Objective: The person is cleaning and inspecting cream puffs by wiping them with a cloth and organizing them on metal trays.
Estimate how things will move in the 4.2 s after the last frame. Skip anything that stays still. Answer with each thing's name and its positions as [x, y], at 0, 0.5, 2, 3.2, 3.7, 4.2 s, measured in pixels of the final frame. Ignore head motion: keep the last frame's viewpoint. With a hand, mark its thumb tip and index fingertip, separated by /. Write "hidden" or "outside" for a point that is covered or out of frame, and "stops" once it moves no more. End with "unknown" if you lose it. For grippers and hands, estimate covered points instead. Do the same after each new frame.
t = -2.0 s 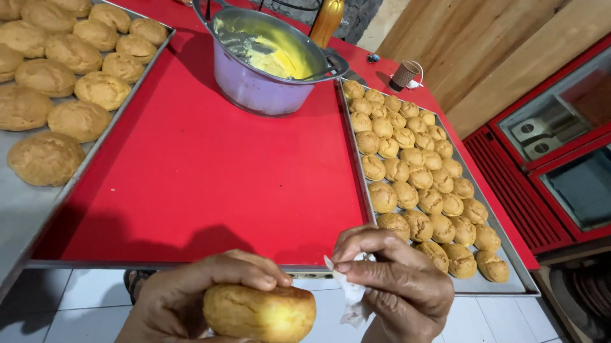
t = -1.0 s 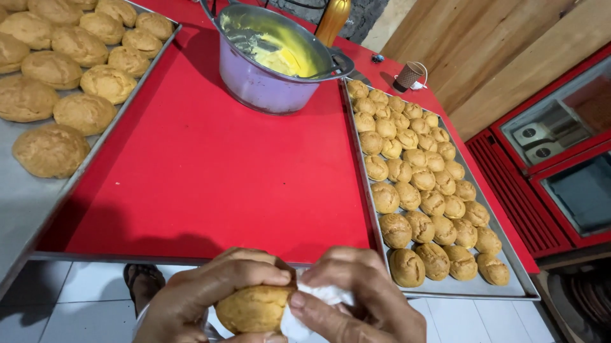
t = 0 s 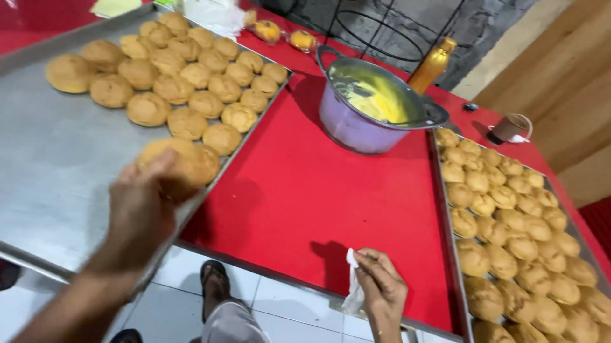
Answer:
white wiping cloth: [353, 284] [348, 284] [351, 280] [357, 327] [394, 322] [347, 300]
golden cream puff: [170, 164] [158, 151] [164, 148] stops
golden cream puff: hidden hidden [119, 184] [331, 278] [320, 291] [286, 252]
left hand: [173, 151]/[181, 146] [149, 128]/[135, 157] [138, 210]/[104, 170] [340, 314]/[319, 250] [329, 314]/[326, 268] [267, 245]/[283, 224]
right hand: [358, 269]/[353, 257] [348, 266]/[346, 255] [355, 268]/[355, 255] [366, 315]/[368, 296] [393, 319]/[391, 311] [355, 296]/[353, 279]

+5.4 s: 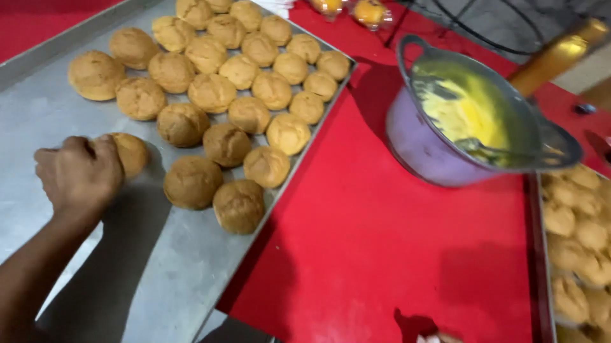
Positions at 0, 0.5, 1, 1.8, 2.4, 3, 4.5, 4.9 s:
white wiping cloth: hidden hidden [409, 321] outside outside outside outside outside
golden cream puff: [122, 155] [140, 152] stops
left hand: [99, 134]/[87, 149] [118, 153]/[120, 155] [188, 185]/[175, 169] outside/[473, 302] outside outside outside outside

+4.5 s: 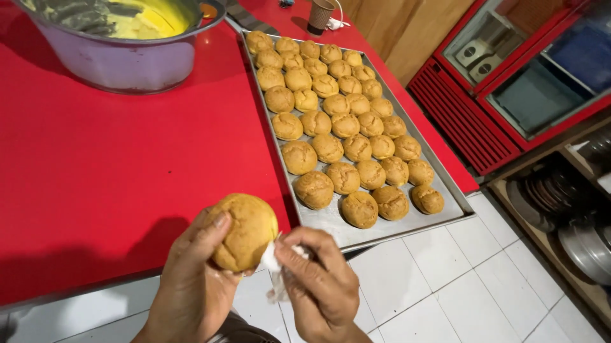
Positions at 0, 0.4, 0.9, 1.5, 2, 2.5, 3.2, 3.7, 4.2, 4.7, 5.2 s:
white wiping cloth: [276, 268] [277, 251] [251, 243] [284, 227] [300, 237] [220, 270] [374, 279] [364, 272] [376, 262] [359, 232] [348, 254]
golden cream puff: [242, 232] [236, 223] outside outside outside hidden hidden hidden hidden hidden hidden
golden cream puff: [313, 190] [313, 190] [313, 190] [313, 190] [313, 190] [313, 190] [319, 194] [339, 209] [334, 217] [320, 220] [297, 216]
left hand: [227, 220]/[233, 218] [230, 218]/[233, 211] outside outside outside unknown
right hand: [288, 264]/[280, 245] [283, 235]/[274, 216] [251, 231]/[242, 220] [284, 224]/[288, 228] [301, 231]/[297, 228] [229, 258]/[218, 250] [377, 269]/[377, 256] [366, 260]/[370, 246] [380, 254]/[382, 239] [369, 236]/[358, 215] [353, 251]/[349, 229]

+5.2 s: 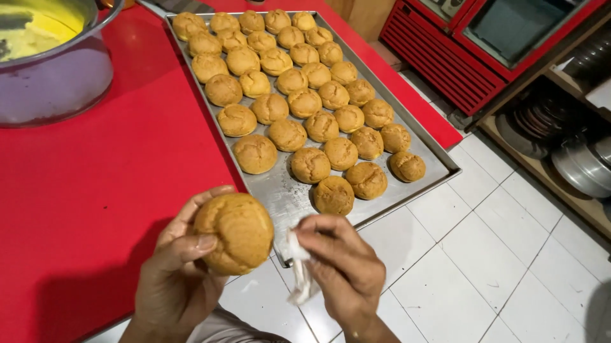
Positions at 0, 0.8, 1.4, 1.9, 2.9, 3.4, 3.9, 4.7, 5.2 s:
white wiping cloth: [300, 266] [273, 246] [250, 239] [221, 255] [276, 225] [286, 220] [217, 322] [352, 287] [366, 266]
golden cream puff: [234, 233] [212, 222] [195, 234] [160, 228] outside hidden hidden hidden hidden
golden cream puff: [309, 165] [309, 165] [309, 165] [309, 165] [309, 165] [309, 165] [309, 165] [318, 170] [299, 207]
left hand: [212, 239]/[231, 192] [184, 208]/[214, 199] [172, 214]/[199, 203] [153, 222]/[177, 205] outside unknown
right hand: [307, 259]/[296, 237] [282, 235]/[270, 214] [268, 228]/[243, 215] [236, 246]/[218, 226] unknown

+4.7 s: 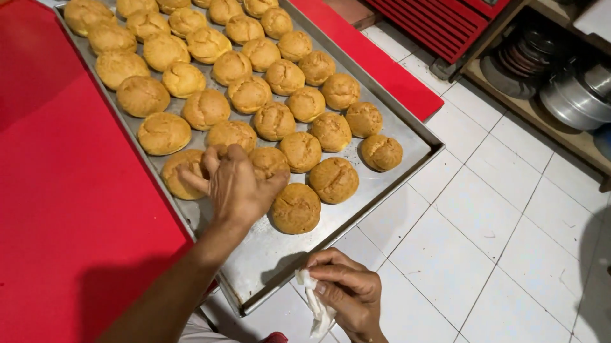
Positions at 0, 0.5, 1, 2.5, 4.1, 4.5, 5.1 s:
white wiping cloth: [316, 303] [323, 284] outside outside outside [352, 317] [351, 298]
golden cream puff: [268, 164] [222, 234] outside outside hidden hidden hidden
golden cream puff: [295, 208] [295, 208] [295, 208] [295, 208] [295, 208] [298, 212] [309, 227]
left hand: [284, 173]/[244, 161] [244, 251]/[227, 204] outside/[174, 296] outside outside [298, 194]/[260, 195] [322, 255]/[300, 206]
right hand: [315, 286]/[309, 273] [328, 272]/[320, 254] outside outside outside [358, 304]/[349, 287] [356, 283]/[353, 267]

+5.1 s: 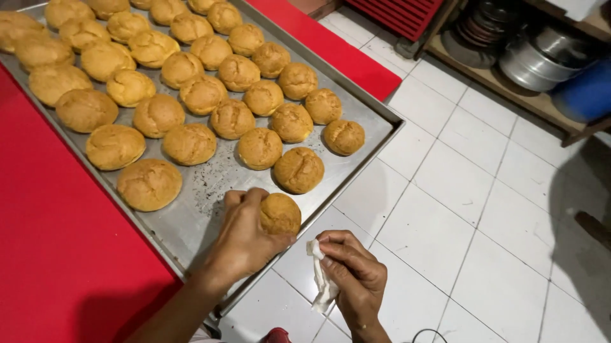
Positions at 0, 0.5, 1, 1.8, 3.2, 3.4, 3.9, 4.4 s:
white wiping cloth: [321, 276] [319, 299] outside outside [147, 285] [153, 285] [163, 266] [126, 326]
golden cream puff: [278, 215] [259, 245] outside outside hidden hidden outside hidden
left hand: [294, 241]/[267, 197] [273, 260]/[261, 226] outside/[183, 317] outside unknown
right hand: [324, 261]/[319, 247] [327, 283]/[320, 267] outside outside [135, 266]/[115, 259] [138, 268]/[119, 256] [161, 253]/[137, 247] [122, 304]/[94, 303]

